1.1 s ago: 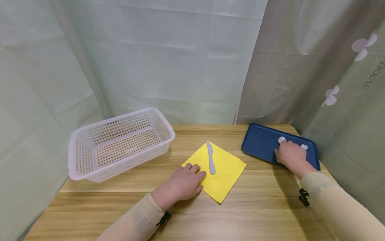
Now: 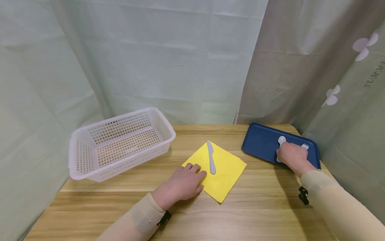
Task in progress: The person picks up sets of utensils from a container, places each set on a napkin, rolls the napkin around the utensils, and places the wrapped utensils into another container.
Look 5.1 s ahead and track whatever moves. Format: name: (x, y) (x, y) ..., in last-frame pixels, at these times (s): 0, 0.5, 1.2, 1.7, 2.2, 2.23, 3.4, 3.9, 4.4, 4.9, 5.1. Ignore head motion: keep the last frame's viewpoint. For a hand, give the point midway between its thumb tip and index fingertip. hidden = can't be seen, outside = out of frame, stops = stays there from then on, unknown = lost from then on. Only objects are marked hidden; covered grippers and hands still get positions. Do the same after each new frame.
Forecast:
pale blue plastic spoon: (280, 147) (279, 148) (279, 148) (279, 147) (279, 147) (279, 147) (275, 143) (267, 141) (260, 141) (252, 141) (248, 141)
right hand: (278, 156) (277, 155) (277, 154) (277, 155) (275, 154) (275, 154) (270, 151) (264, 149) (256, 149) (248, 149) (244, 150)

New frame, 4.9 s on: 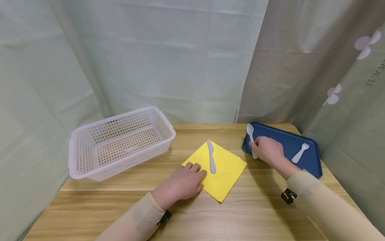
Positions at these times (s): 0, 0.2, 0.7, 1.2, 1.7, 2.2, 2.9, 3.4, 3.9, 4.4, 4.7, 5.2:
pale blue plastic spoon: (252, 140) (248, 141) (240, 143) (235, 144) (230, 147) (226, 150) (220, 154) (219, 156) stops
right hand: (248, 149) (245, 149) (236, 151) (231, 152) (225, 155) (221, 158) (217, 161) (217, 163) (216, 163) (215, 161) (215, 161) (216, 167)

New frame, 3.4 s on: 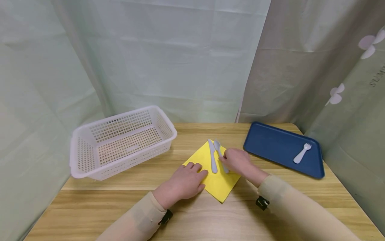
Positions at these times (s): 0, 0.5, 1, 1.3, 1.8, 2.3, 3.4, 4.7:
right hand: (218, 162) (217, 163) (217, 161) (217, 161) (217, 167) (214, 169) (211, 171) (222, 155)

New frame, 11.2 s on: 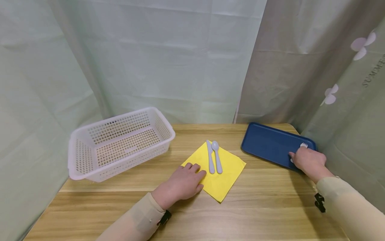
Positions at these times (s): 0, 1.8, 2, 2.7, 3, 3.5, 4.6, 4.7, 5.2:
pale blue plastic fork: (303, 147) hidden (291, 149) (290, 150) (289, 148) (286, 147) (275, 142) (274, 141) (272, 140)

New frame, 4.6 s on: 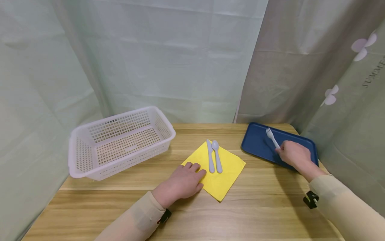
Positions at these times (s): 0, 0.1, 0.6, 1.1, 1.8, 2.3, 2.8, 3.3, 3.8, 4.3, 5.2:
pale blue plastic fork: (275, 142) (274, 141) (272, 140) (271, 138) (265, 137) (261, 138) (255, 140) (249, 142) (245, 142) (239, 145) (230, 150)
right hand: (274, 154) (273, 153) (271, 151) (268, 148) (260, 146) (256, 148) (250, 148) (243, 149) (238, 150) (233, 151) (223, 157)

